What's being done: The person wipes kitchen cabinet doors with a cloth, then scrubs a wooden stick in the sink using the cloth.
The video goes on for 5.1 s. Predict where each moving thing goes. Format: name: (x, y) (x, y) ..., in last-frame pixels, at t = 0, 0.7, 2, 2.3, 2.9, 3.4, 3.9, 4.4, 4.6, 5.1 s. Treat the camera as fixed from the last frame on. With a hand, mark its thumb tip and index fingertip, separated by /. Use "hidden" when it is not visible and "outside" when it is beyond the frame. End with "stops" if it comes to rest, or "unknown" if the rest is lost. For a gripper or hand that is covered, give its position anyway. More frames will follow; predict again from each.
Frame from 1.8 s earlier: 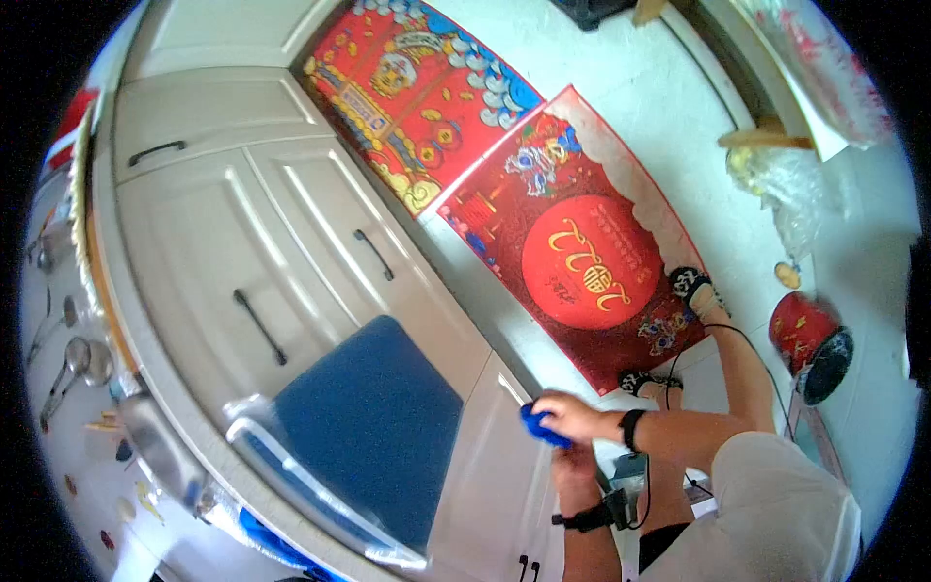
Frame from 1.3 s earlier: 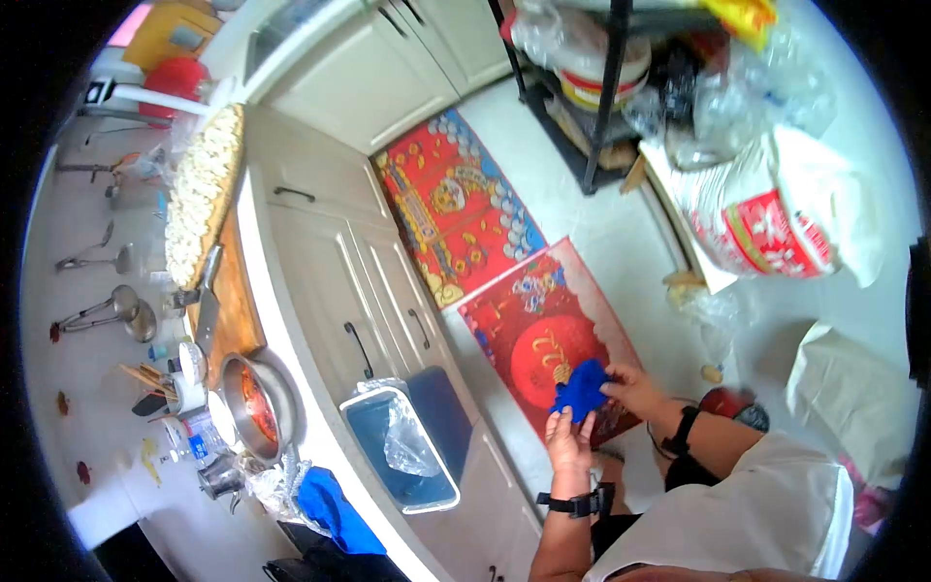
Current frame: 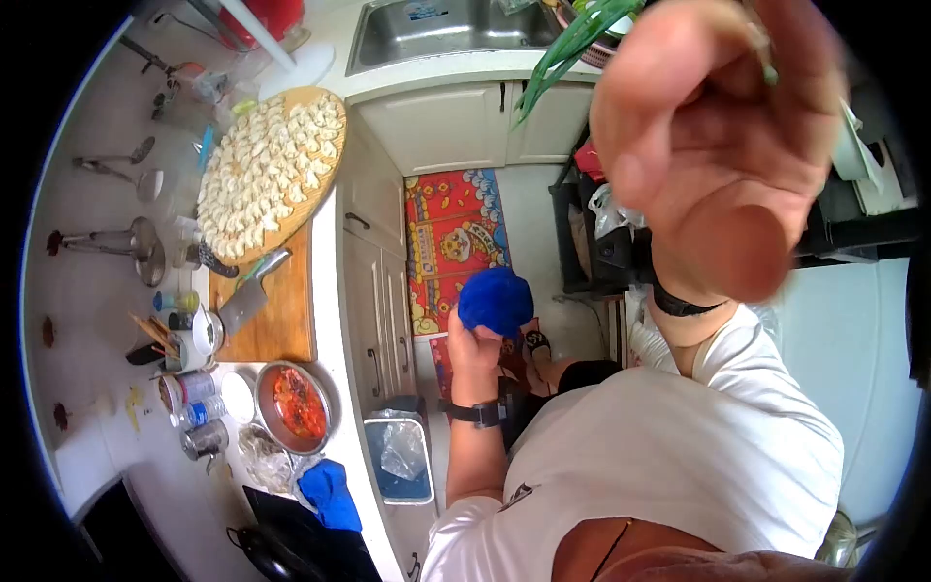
blue cleaning cloth: (496, 301) (427, 200) (475, 147) (449, 140) (393, 106) (397, 129) (405, 148) (409, 156) (410, 157) (399, 133)
left hand: (460, 296)/(483, 277) (391, 197)/(413, 188) (438, 137)/(454, 133) (420, 144)/(431, 138) (383, 106)/(385, 107) (395, 126)/(389, 125) (402, 147)/(398, 145) (405, 153)/(401, 152) (406, 156)/(402, 156) (396, 133)/(387, 134)
right hand: (748, 240)/(748, 52) (518, 3)/outside outside (419, 15)/outside (404, 108)/(411, 101) (410, 125)/(411, 123) (415, 151)/(417, 145) (420, 168)/(419, 159) (419, 161)/(418, 156) (412, 144)/(408, 134)

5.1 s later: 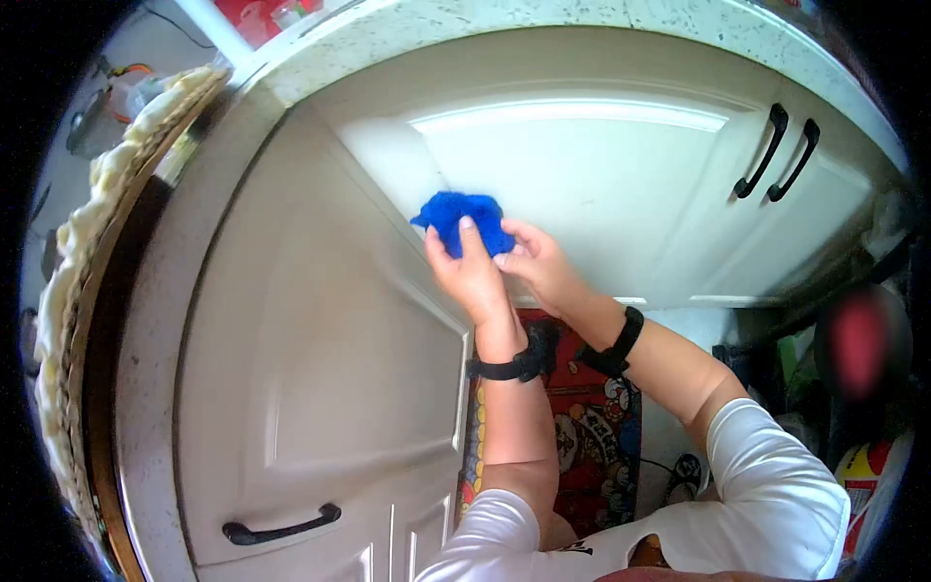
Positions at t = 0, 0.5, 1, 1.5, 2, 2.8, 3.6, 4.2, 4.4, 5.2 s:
blue cleaning cloth: (464, 221) (352, 104) (654, 71) (536, 74) (374, 130) (466, 173) (500, 128) (556, 134) (593, 130) (568, 149)
left hand: (458, 221)/(435, 219) (354, 109)/(333, 113) (676, 94)/(641, 67) (540, 92)/(511, 69) (369, 138)/(376, 126) (468, 183)/(448, 157) (506, 155)/(479, 115) (558, 159)/(539, 111) (590, 157)/(578, 107) (568, 178)/(556, 132)
right hand: (497, 259)/(489, 228) (407, 141)/(383, 113) (692, 162)/(676, 114) (594, 152)/(570, 111) (452, 183)/(422, 136) (517, 232)/(507, 194) (561, 213)/(556, 166) (606, 225)/(603, 179) (620, 230)/(622, 183) (607, 235)/(601, 198)

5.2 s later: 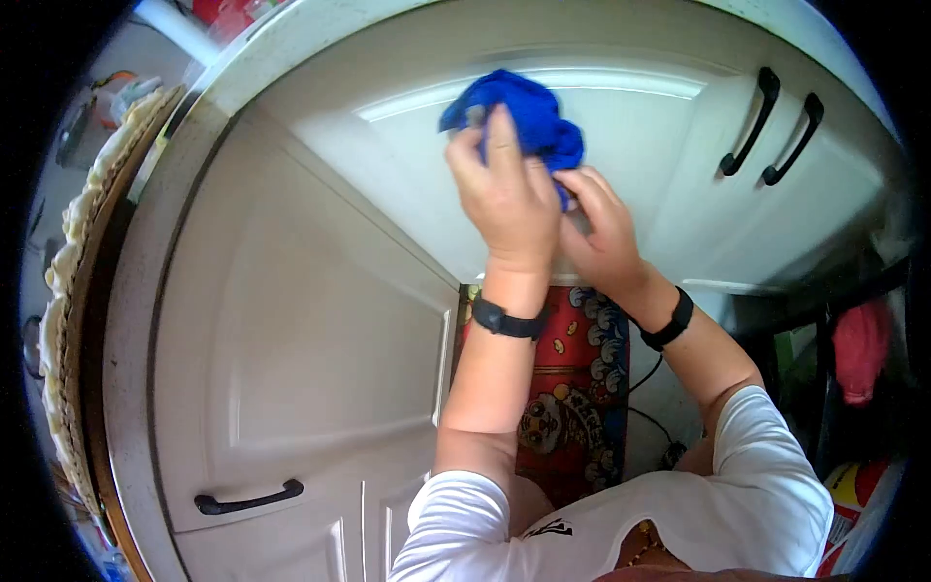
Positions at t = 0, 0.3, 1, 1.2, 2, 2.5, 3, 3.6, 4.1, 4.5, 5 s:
blue cleaning cloth: (516, 124) (412, 174) (409, 173) (408, 182) (391, 224) (387, 202) (461, 228) (590, 195) (545, 196) (409, 174) (472, 261)
left hand: (517, 155)/(496, 107) (419, 196)/(390, 169) (411, 192)/(382, 159) (412, 202)/(384, 167) (393, 233)/(392, 213) (388, 212)/(367, 185) (463, 231)/(441, 217) (592, 221)/(600, 185) (549, 226)/(539, 183) (418, 192)/(380, 156) (475, 271)/(456, 245)
right hand: (565, 215)/(557, 175) (477, 222)/(456, 190) (463, 234)/(450, 203) (458, 244)/(442, 212) (425, 258)/(410, 227) (424, 250)/(413, 207) (546, 263)/(532, 225) (657, 189)/(656, 168) (663, 183)/(653, 174) stops

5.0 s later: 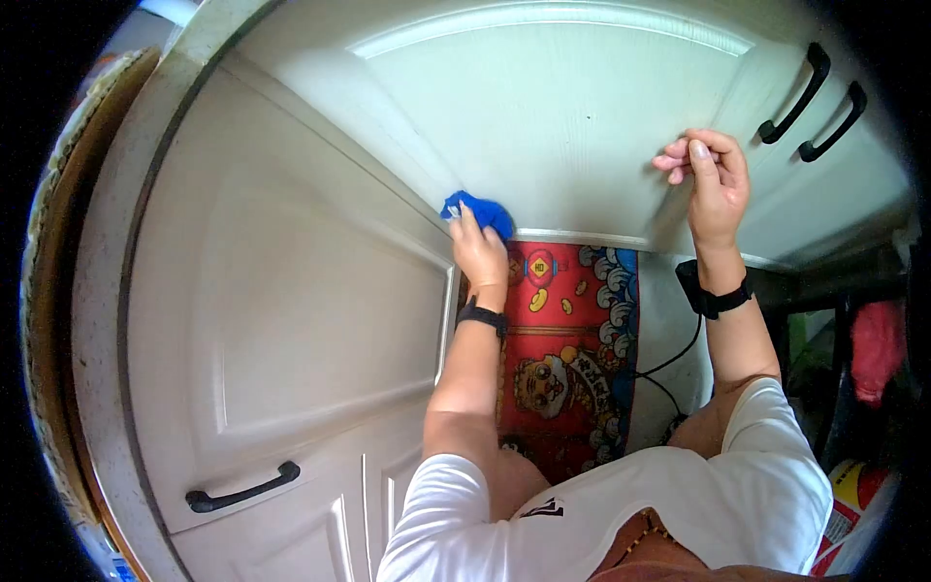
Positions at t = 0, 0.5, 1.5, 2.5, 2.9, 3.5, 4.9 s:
blue cleaning cloth: (479, 215) (406, 127) (521, 203) (439, 199) (490, 242) (595, 243) (530, 246)
left hand: (481, 227)/(461, 198) (416, 137)/(373, 108) (503, 190)/(485, 191) (458, 217)/(432, 195) (484, 237)/(462, 233) (590, 231)/(582, 219) (509, 228)/(513, 225)

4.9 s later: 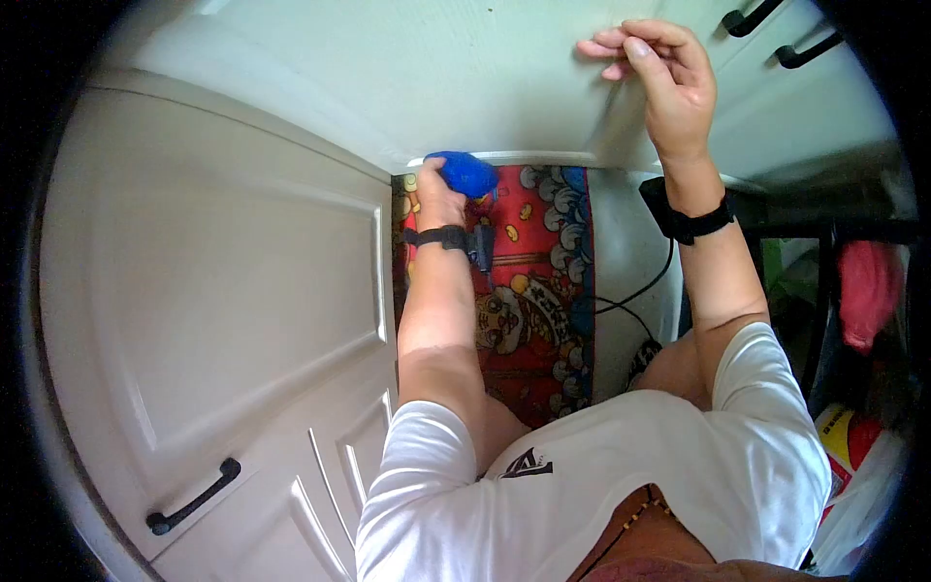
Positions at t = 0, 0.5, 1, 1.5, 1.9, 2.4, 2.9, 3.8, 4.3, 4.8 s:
blue cleaning cloth: (463, 173) (444, 181) (441, 182) (454, 178) (490, 175) (503, 172) (449, 172) (571, 172) (480, 168) (546, 165)
left hand: (437, 156)/(442, 152) (391, 152)/(416, 156) (398, 154)/(418, 160) (438, 164)/(437, 164) (463, 156)/(463, 160) (488, 153)/(480, 157) (432, 156)/(428, 160) (562, 159)/(564, 152) (458, 159)/(463, 153) (514, 146)/(519, 138)
right hand: (638, 44)/(624, 27) (642, 44)/(626, 26) (642, 43)/(625, 26) (637, 45)/(632, 30) (634, 44)/(628, 29) (635, 46)/(629, 31) (632, 50)/(627, 33) (624, 64)/(617, 34) stops

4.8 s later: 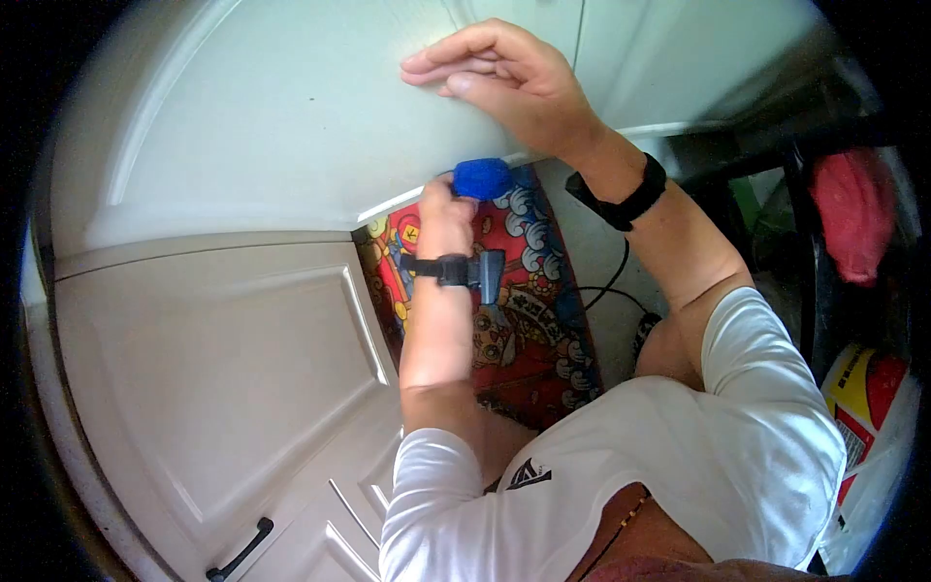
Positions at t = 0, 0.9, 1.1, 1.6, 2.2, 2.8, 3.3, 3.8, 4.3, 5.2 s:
blue cleaning cloth: (482, 179) (471, 166) (431, 172) (403, 179) (370, 140) (387, 72) outside (494, 121) outside (481, 72)
left hand: (444, 172)/(447, 161) (436, 161)/(432, 155) (402, 177)/(402, 170) (375, 169)/(382, 176) (356, 136)/(337, 137) (391, 114)/(349, 77) (378, 14)/outside (488, 143)/(480, 128) (414, 4)/outside (501, 115)/(476, 68)
right hand: (455, 81)/(423, 61) (455, 82)/(430, 61) (443, 143)/(431, 129) (424, 214)/(428, 196) (401, 180)/(391, 157) (391, 110)/(390, 99) outside (518, 143)/(510, 121) outside (525, 150)/(471, 84)

